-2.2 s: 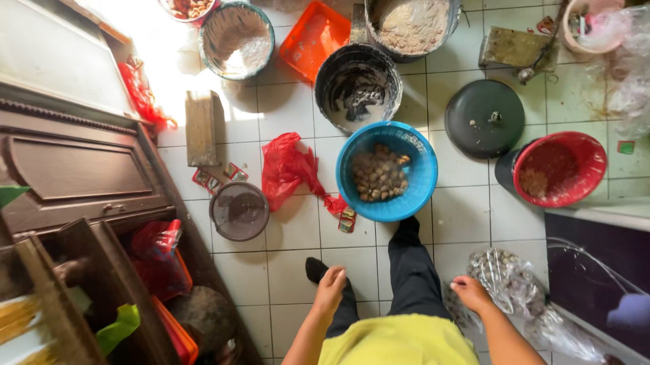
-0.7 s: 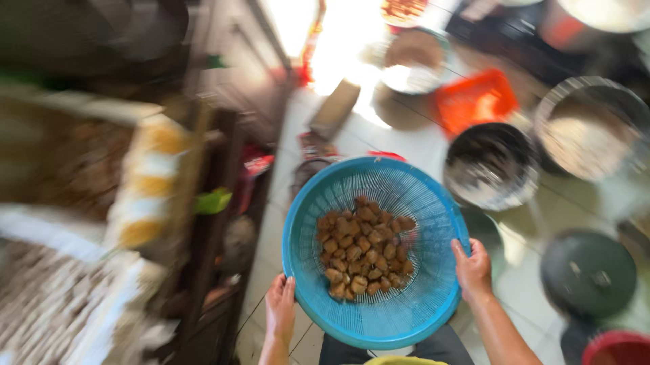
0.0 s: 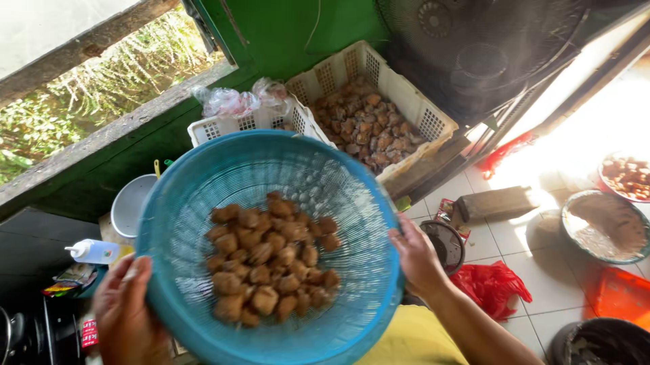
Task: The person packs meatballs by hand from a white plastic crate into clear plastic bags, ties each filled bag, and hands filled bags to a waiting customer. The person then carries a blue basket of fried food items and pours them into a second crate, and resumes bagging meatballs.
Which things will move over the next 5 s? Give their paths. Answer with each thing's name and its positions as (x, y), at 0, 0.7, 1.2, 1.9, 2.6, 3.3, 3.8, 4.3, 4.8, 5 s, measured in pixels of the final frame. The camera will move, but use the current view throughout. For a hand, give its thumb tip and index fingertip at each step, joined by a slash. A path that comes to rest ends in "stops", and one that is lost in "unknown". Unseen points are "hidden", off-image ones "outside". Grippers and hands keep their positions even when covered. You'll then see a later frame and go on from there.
blue plastic colander basket: (268, 246) (270, 141) (271, 158) (292, 97) (303, 96) (294, 97) (289, 108) (288, 119) (369, 196) (475, 273)
batch of brown fried food pieces: (270, 261) (295, 152) (297, 174) (316, 121) (334, 122) (333, 120) (350, 122) hidden hidden hidden
left hand: (144, 256)/(153, 249) (160, 147)/(165, 147) (181, 140)/(185, 141) (254, 13)/(250, 29) outside/(274, 18) outside/(262, 12) outside/(266, 16) (256, 11)/(253, 33) (271, 156)/(284, 157) (354, 203)/(363, 197)
right hand: (395, 229)/(393, 214) (370, 137)/(362, 129) (361, 166)/(348, 165) (355, 140)/(343, 144) (366, 150)/(351, 155) (361, 151)/(345, 156) (358, 153)/(340, 159) (370, 165)/(353, 173) (472, 222)/(469, 210) (576, 364)/(591, 353)

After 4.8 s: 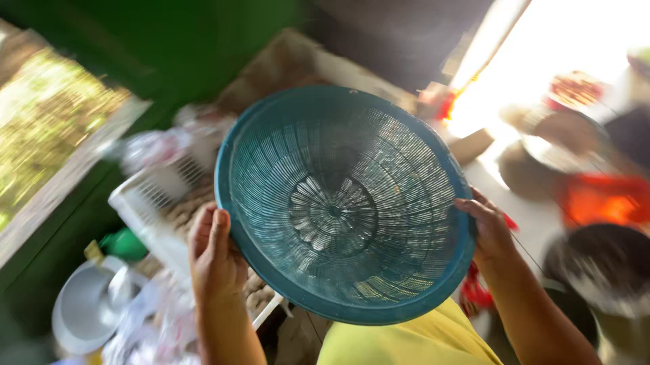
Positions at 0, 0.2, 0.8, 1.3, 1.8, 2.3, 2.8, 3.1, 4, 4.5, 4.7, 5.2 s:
blue plastic colander basket: (343, 205) (462, 238) outside outside (571, 325) stops
left hand: (218, 212)/(234, 205) (331, 223)/(338, 210) (391, 286)/(393, 286) (388, 276)/(380, 274) (243, 247)/(220, 238) (258, 272)/(235, 262) (245, 272)/(216, 271) (245, 273)/(216, 271) (246, 275)/(222, 276) (246, 272)/(222, 274) (246, 270)/(224, 272) (256, 272)/(239, 267)
right hand: (458, 202)/(450, 187) (595, 316)/(604, 298) outside outside outside/(517, 362) (458, 218)/(464, 202) (329, 118)/(320, 97) (295, 145)/(277, 137) (317, 145)/(309, 140) (338, 143)/(325, 131) (321, 161)/(303, 146) (337, 163)/(332, 150)

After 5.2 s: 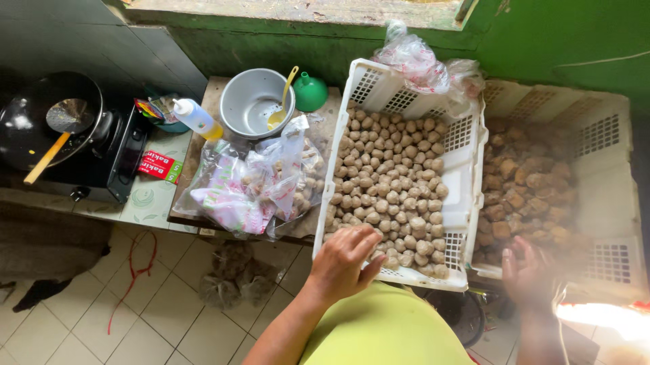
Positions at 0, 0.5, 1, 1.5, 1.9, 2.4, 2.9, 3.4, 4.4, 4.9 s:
clear plastic bag of meatballs: (287, 172) (287, 172) (287, 172) (287, 172) (291, 179) (288, 173) (289, 177) (266, 170) (291, 188) (271, 180)
left hand: (381, 256)/(376, 236) (287, 207)/(262, 188) (290, 152)/(283, 117) (282, 163)/(266, 133) (272, 160)/(268, 161) (253, 163)/(251, 156) (254, 187)/(261, 179) (236, 159)/(249, 152) (255, 218)/(245, 206) (209, 195)/(219, 184)
right hand: (506, 250)/(516, 236) (442, 252)/(454, 239) (446, 256)/(455, 244) (445, 264)/(454, 253) (446, 265)/(454, 253) (443, 261)/(449, 249) (435, 255)/(439, 247) (301, 202)/(292, 196) (290, 219)/(292, 195) (305, 170)/(298, 134)

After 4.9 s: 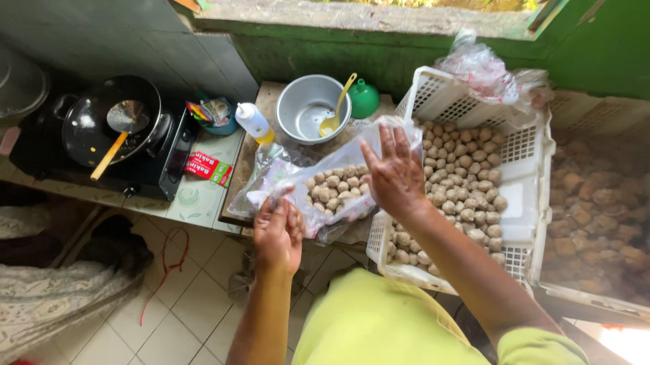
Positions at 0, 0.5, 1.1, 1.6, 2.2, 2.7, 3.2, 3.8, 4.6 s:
clear plastic bag of meatballs: (337, 185) (347, 190) (329, 195) (345, 194) (347, 200) (342, 200) (350, 200) (338, 194) (342, 191)
left hand: (281, 196)/(290, 186) (307, 225)/(316, 216) (279, 224)/(287, 227) (292, 227)/(307, 224) (332, 234)/(337, 239) (320, 223)/(331, 231) (322, 234)/(334, 239) (305, 235)/(316, 231) (331, 225)/(329, 216)
right hand: (365, 176)/(362, 139) (365, 167)/(365, 147) (365, 171)/(358, 164) (355, 250)/(368, 229) (490, 264)/(501, 256) (468, 270)/(477, 260) (469, 273)/(475, 261) (464, 225)/(459, 208) (464, 216)/(469, 200)

